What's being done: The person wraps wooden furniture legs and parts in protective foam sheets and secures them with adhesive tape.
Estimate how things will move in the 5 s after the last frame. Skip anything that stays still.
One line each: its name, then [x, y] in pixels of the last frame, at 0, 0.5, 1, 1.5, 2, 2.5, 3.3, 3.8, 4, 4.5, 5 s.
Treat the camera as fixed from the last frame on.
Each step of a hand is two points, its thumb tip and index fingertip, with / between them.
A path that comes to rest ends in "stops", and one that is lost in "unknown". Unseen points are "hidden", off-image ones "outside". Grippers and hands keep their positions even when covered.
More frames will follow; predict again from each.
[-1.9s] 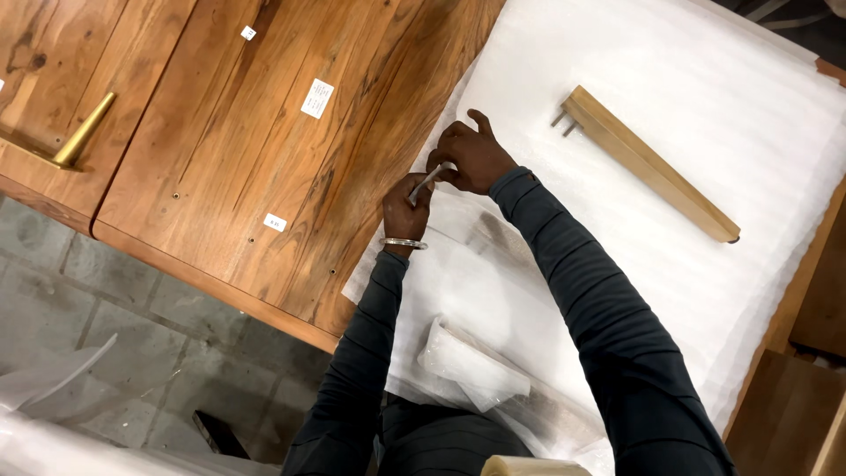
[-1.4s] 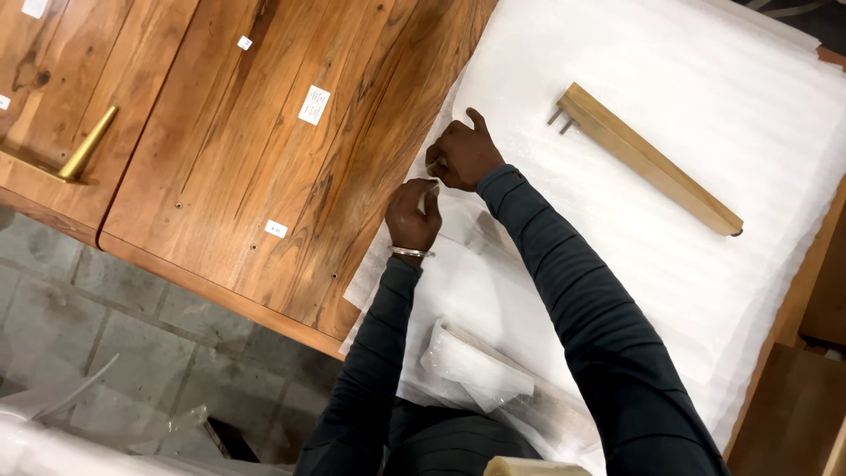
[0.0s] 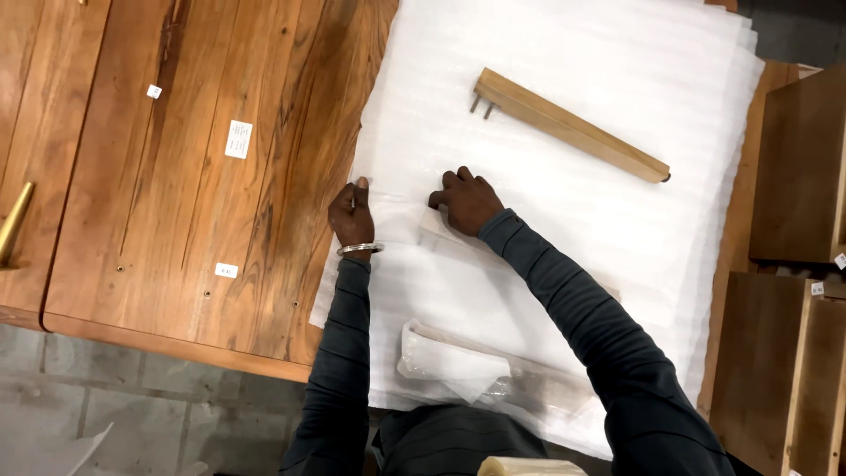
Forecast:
wooden furniture leg: [505, 262] [505, 262] [505, 262] [505, 262] [514, 249] [514, 253] [508, 253] [510, 251] [513, 249] [520, 254] [519, 245]
white foam sheet: [489, 278] [489, 272] [511, 278] [527, 274] [521, 258] [520, 263] [519, 265] [526, 265] [521, 261] [524, 265] [523, 258]
roll of clear tape: [531, 467] [531, 467] [531, 467] [531, 467] [531, 467] [531, 467] [531, 467] [544, 413] [550, 389] [523, 312] [525, 307]
left hand: [364, 178]/[362, 207] [361, 175]/[366, 199] [360, 176]/[360, 203] [440, 203]/[430, 181] [530, 272]/[518, 242] [530, 259]/[510, 244] [506, 274]/[533, 254] [511, 271]/[538, 253] [509, 270]/[538, 259] [515, 273]/[537, 253] [510, 266]/[517, 246]
right hand: [446, 208]/[433, 206] [478, 216]/[471, 217] [642, 268]/[614, 255] [649, 272]/[648, 254] [544, 258]/[545, 251] [545, 286]/[541, 268] [586, 411]/[604, 400] unknown

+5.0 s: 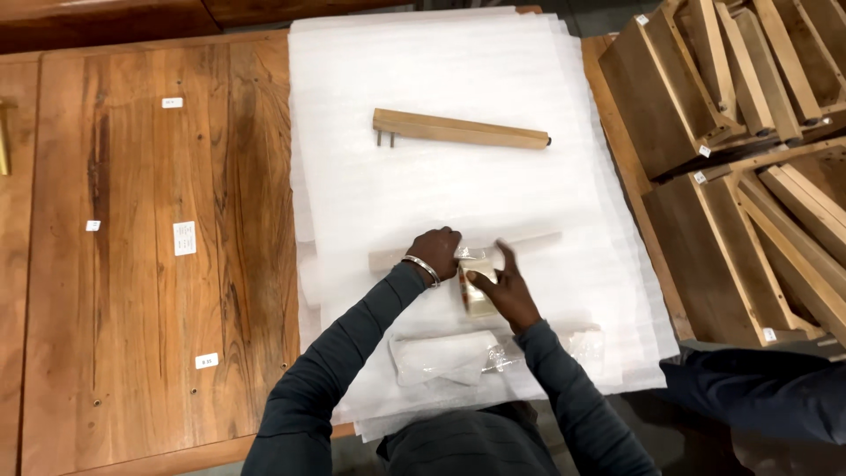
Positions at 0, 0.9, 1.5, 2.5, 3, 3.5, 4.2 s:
wooden furniture leg: [465, 250] [448, 249] [446, 260] [444, 254] [440, 251] [490, 221] [497, 243]
white foam sheet: [463, 250] [451, 276] [447, 283] [448, 278] [445, 284] [486, 226] [500, 246]
roll of clear tape: [478, 287] [506, 257] [503, 263] [519, 256] [575, 418] [591, 407] [615, 392]
left hand: [455, 261]/[454, 243] [458, 251]/[429, 229] [469, 239]/[470, 246] [462, 243]/[464, 237] [461, 243]/[422, 204] [491, 241]/[490, 191] [454, 243]/[425, 238]
right hand: [473, 273]/[485, 252] [474, 251]/[482, 233] [478, 250]/[475, 247] [486, 269]/[484, 268] [625, 417]/[617, 408] unknown

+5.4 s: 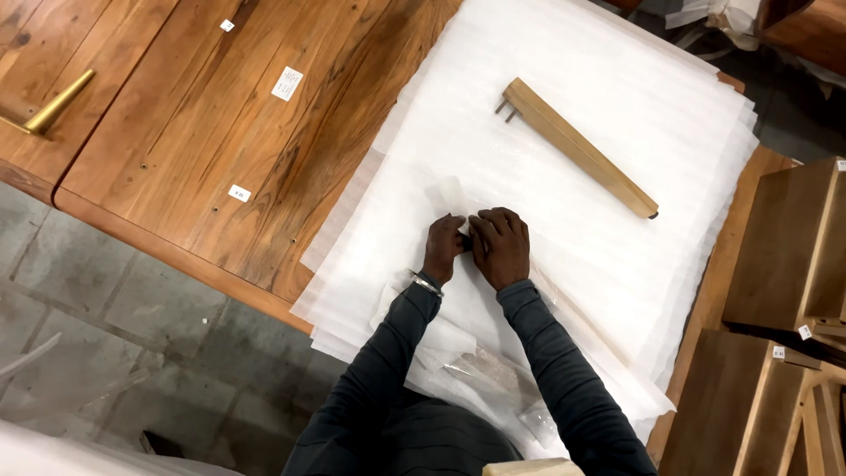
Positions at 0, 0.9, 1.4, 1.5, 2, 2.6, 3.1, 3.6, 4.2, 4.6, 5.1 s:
wooden furniture leg: [545, 299] [547, 299] [557, 300] [556, 296] [517, 288] [521, 281] [540, 289] [545, 298] [551, 303] [551, 294] [555, 285]
white foam sheet: [549, 304] [554, 304] [562, 306] [562, 302] [520, 293] [525, 287] [545, 295] [554, 306] [551, 307] [559, 303] [572, 300]
roll of clear tape: [533, 468] [533, 468] [552, 416] [557, 400] [516, 264] [514, 261] [552, 286] [595, 345] [595, 354] [617, 312] [628, 289]
left hand: [462, 216]/[466, 226] [501, 283]/[486, 232] [499, 284]/[491, 235] [491, 286]/[491, 238] [471, 302]/[475, 250] [476, 263]/[462, 212] [486, 285]/[492, 221] [574, 350]/[575, 285] [582, 344]/[599, 315] [604, 305]/[578, 307] [612, 281]/[581, 288]
right hand: [474, 231]/[474, 219] [608, 367]/[598, 367] unknown

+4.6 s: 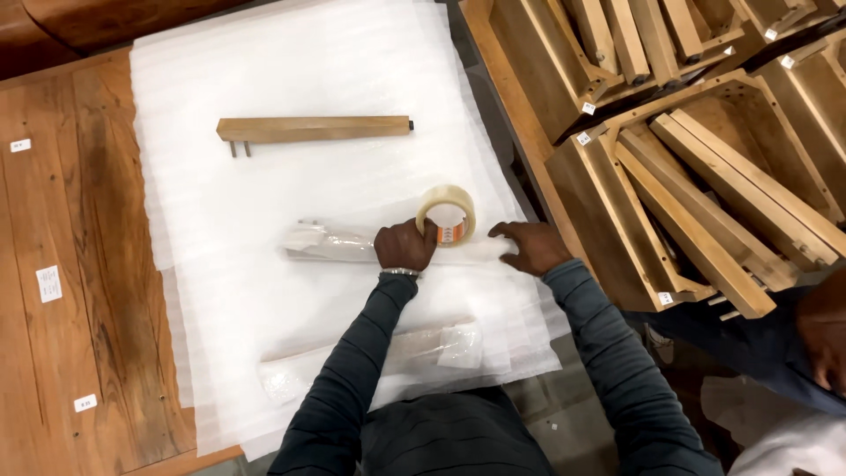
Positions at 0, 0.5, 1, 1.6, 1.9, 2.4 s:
wooden furniture leg: [390, 247] [385, 238] [385, 255] [378, 257] stops
white foam sheet: [403, 247] [408, 238] [404, 255] [378, 257] stops
roll of clear tape: [446, 216] [434, 193] [443, 231] [440, 239] [437, 235] [445, 242]
left hand: [431, 220]/[420, 238] [418, 198]/[408, 222] [424, 234]/[418, 240] [422, 241]/[416, 239] [420, 240]/[416, 234] [431, 249]/[414, 229]
right hand: [502, 261]/[494, 231] [482, 264]/[493, 251] [489, 251]/[482, 248] [467, 269]/[475, 240] [465, 278]/[486, 230] [462, 244]/[468, 228]

